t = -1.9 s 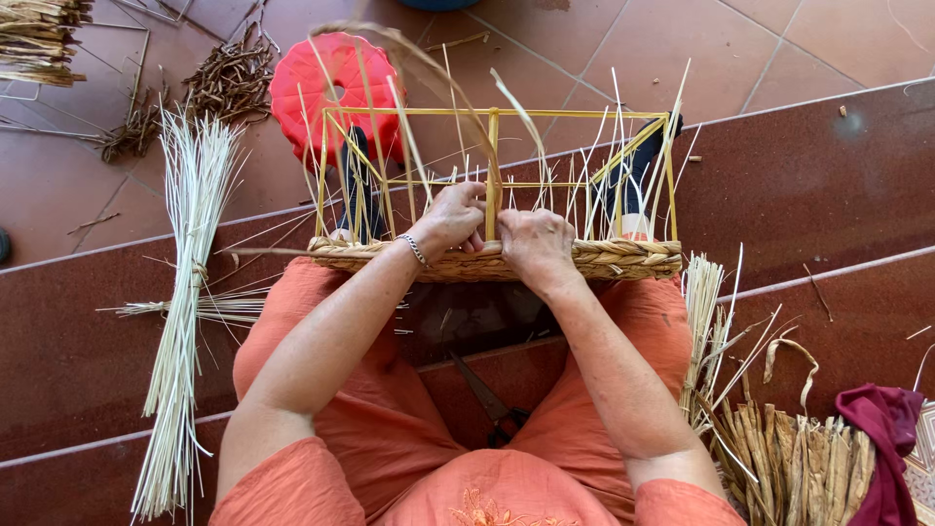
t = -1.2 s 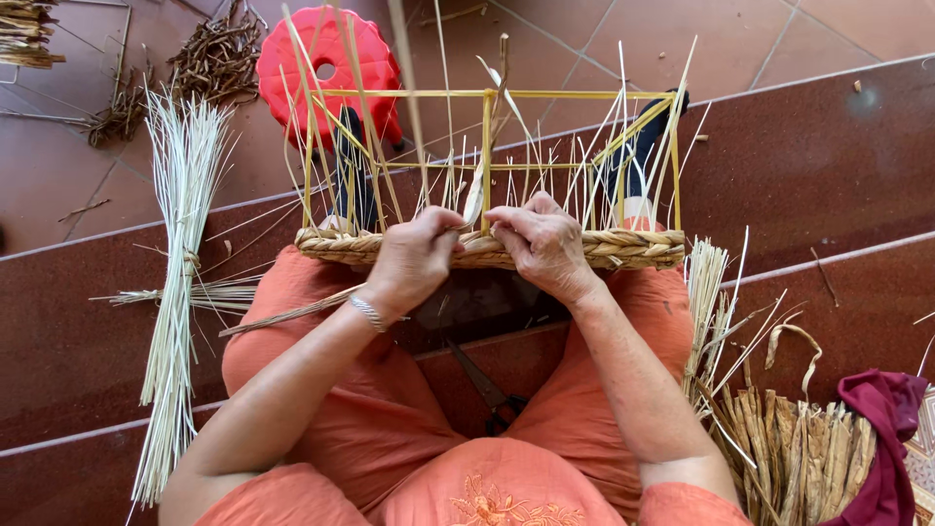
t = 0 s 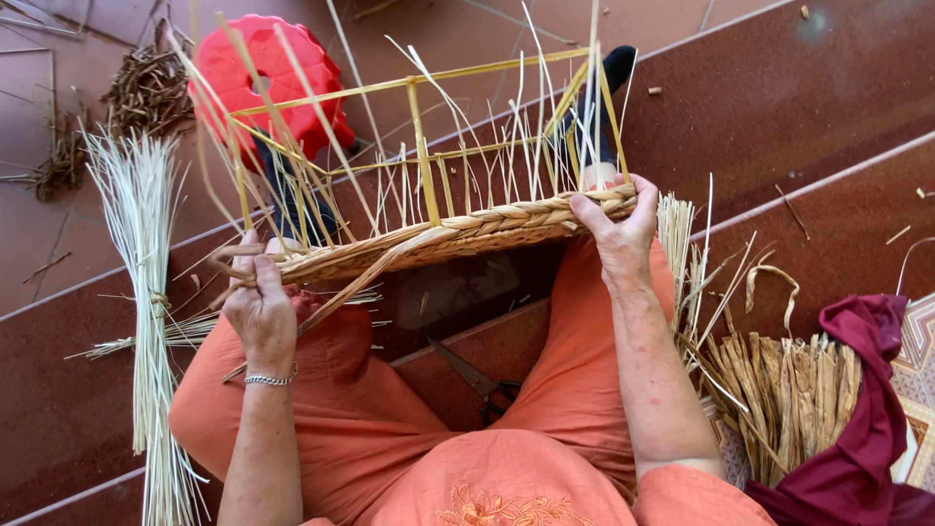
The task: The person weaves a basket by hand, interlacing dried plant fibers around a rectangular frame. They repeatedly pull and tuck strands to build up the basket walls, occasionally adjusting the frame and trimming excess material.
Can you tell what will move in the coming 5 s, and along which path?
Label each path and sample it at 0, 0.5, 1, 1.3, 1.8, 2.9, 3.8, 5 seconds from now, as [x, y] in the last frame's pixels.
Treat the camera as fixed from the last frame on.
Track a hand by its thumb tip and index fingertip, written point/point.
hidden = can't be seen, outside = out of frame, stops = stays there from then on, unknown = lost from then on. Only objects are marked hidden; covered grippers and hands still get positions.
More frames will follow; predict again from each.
woven basket with yellow rectangular frame: [431, 183] [437, 201] [440, 200] [438, 219] [411, 224] [452, 214] [448, 197] [451, 194]
dried tan fiber strand: hidden hidden hidden hidden hidden [357, 377] [425, 331] [410, 300]
left hand: [262, 253]/[246, 226] [279, 302]/[271, 278] [274, 320]/[272, 294] [260, 333]/[265, 312] [207, 352]/[205, 333] [159, 386]/[190, 371] [451, 272]/[440, 257] [389, 291]/[380, 265]
right hand: [572, 186]/[619, 157] [615, 170]/[617, 153] [614, 161]/[621, 141] [639, 216]/[655, 192] [749, 405]/[758, 406] [470, 333]/[465, 323] [464, 258]/[459, 251] [446, 255]/[443, 253]

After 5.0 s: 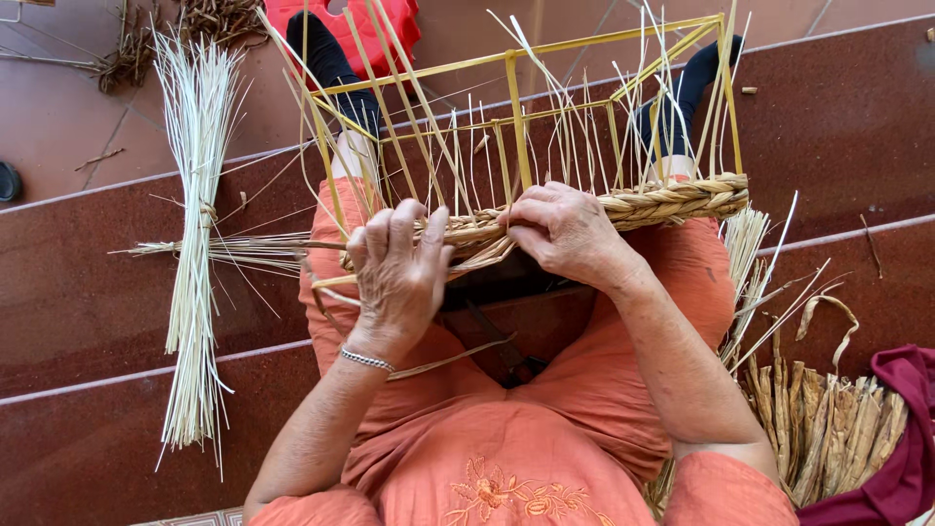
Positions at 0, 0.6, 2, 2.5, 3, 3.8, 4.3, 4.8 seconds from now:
woven basket with yellow rectangular frame: [533, 164] [527, 161] [528, 159] [529, 163] [523, 163] [524, 162] [525, 162] [472, 187]
dried tan fiber strand: [467, 263] [416, 257] [401, 218] [447, 281] [442, 244] [432, 262] [416, 280] hidden
left hand: [448, 250]/[447, 221] [444, 273]/[441, 244] [466, 283]/[465, 257] [417, 268]/[421, 246] [435, 259]/[434, 235] [441, 251]/[430, 223] [406, 239]/[397, 243] [351, 268]/[340, 278]
right hand: [512, 225]/[509, 222] [497, 200]/[485, 193] [485, 222]/[481, 211] [482, 204]/[490, 210] [470, 208]/[460, 196] [462, 219]/[460, 215] [461, 204]/[468, 211] [547, 291]/[552, 281]

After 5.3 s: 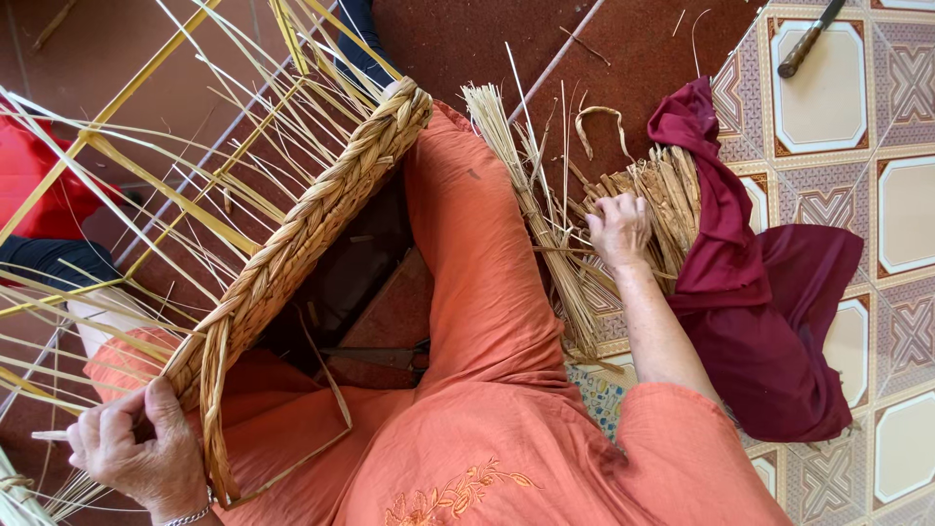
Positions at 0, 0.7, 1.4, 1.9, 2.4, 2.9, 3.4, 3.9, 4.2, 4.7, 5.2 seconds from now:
woven basket with yellow rectangular frame: [234, 226] [234, 221] [244, 221] [247, 215] [240, 220] [225, 220] [210, 222] [172, 196] [128, 201] [107, 210] [145, 191]
bundle of dried tan stalks: [654, 207] [654, 207] [659, 211] [691, 174] [725, 141] [531, 152] [522, 129] stops
maroon cloth: [752, 292] [752, 292] [752, 292] [787, 302] [800, 298] [723, 250] [591, 173] stops
dried tan fiber strand: hidden hidden hidden hidden hidden hidden hidden [353, 265] outside [34, 462] outside
left hand: [166, 397]/[163, 410] [153, 402]/[152, 411] [133, 405]/[136, 419] [144, 388]/[145, 407] [145, 387]/[148, 403] [154, 388]/[154, 396] [138, 410]/[117, 408] [199, 362]/[197, 326] outside [139, 330]/[108, 324] [186, 313]/[156, 305]
right hand: [579, 205]/[590, 194] [654, 196]/[691, 185] [632, 281]/[702, 192] [686, 225]/[738, 153] [700, 188]/[771, 121] [539, 217]/[571, 134] [564, 116]/[576, 116] [257, 339]/[253, 330] [194, 301]/[181, 292] [178, 280]/[168, 275] [184, 256]/[175, 247]

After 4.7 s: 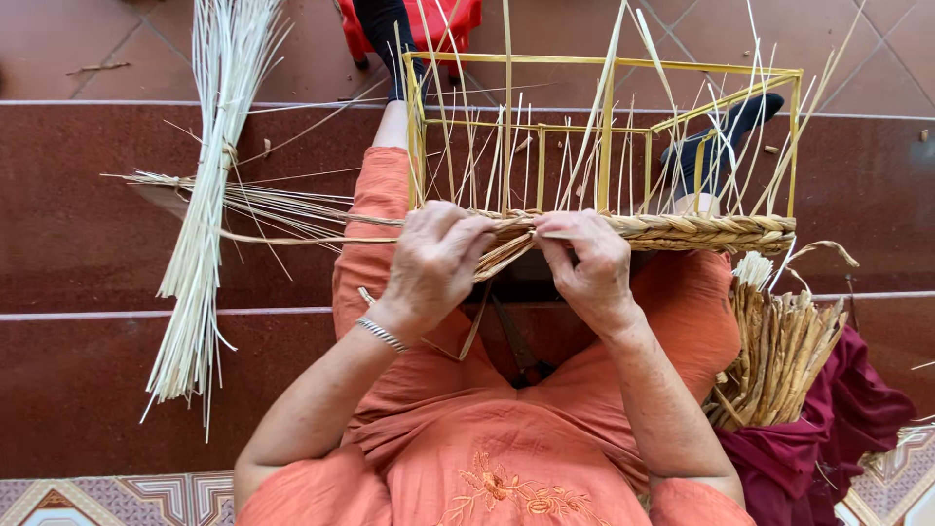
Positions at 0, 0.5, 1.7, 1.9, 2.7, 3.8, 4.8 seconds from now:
woven basket with yellow rectangular frame: [602, 178] [608, 179] [603, 174] [605, 175] [598, 174] [581, 169] [593, 168]
dried tan fiber strand: [351, 240] [336, 195] [461, 171] [407, 192] hidden [290, 249] [295, 258]
left hand: [491, 237]/[490, 219] [508, 250]/[505, 229] [506, 179]/[499, 179] [448, 221]/[474, 227] [411, 273]/[418, 245] [439, 252]/[436, 225] [474, 170]/[471, 172]
right hand: [535, 232]/[542, 226] [537, 213]/[545, 206] [521, 220]/[519, 204] [515, 214]/[514, 197] [500, 205]/[507, 200] [496, 187]/[487, 187] [493, 202]/[488, 193]

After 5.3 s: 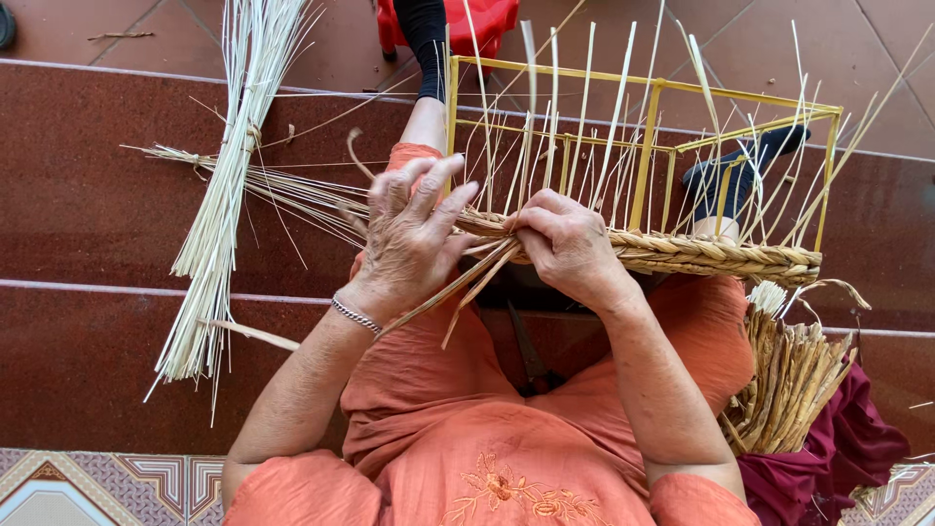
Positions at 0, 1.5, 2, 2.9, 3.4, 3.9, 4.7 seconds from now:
dried tan fiber strand: [394, 321] [343, 224] [356, 203] hidden hidden hidden hidden
left hand: [471, 244]/[473, 203] [494, 210]/[484, 208] [433, 234]/[459, 245] [423, 224]/[414, 210] [425, 247]/[425, 227] [473, 181]/[468, 181] [437, 227]/[430, 232]
right hand: [516, 229]/[512, 224] [508, 218]/[506, 212] [496, 217]/[496, 207] [493, 203]/[507, 185] [478, 240]/[472, 216] [486, 218]/[483, 208] [467, 211]/[471, 214]

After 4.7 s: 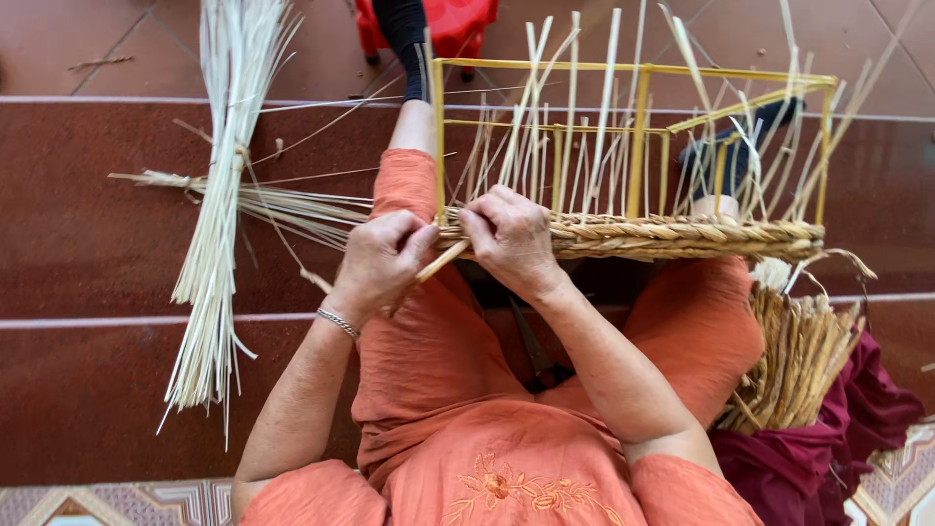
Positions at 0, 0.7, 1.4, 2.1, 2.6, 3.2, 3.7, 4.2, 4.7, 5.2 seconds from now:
woven basket with yellow rectangular frame: [631, 183] [588, 206] [631, 195] [631, 174] [636, 155] [609, 139] [608, 148] [608, 156] stops
dried tan fiber strand: hidden hidden [800, 312] [446, 296] [282, 236] [609, 259] [357, 208] [375, 209] [353, 168] [358, 107]
left hand: [434, 230]/[427, 235] [402, 250]/[396, 259] [436, 231]/[428, 238] [327, 248]/[355, 244] [171, 167]/[172, 154] [450, 201]/[443, 186] [466, 221]/[459, 211] [415, 261]/[411, 247] [420, 171]/[414, 146] [443, 184]/[446, 152]
right hand: [462, 212]/[467, 214] [810, 352]/[819, 353] [796, 279]/[806, 283] [506, 254]/[510, 239] [479, 229]/[485, 193] [479, 217]/[487, 206] [474, 193]/[480, 180] [471, 201]/[454, 188] [453, 203]/[452, 182] [457, 179]/[456, 162]

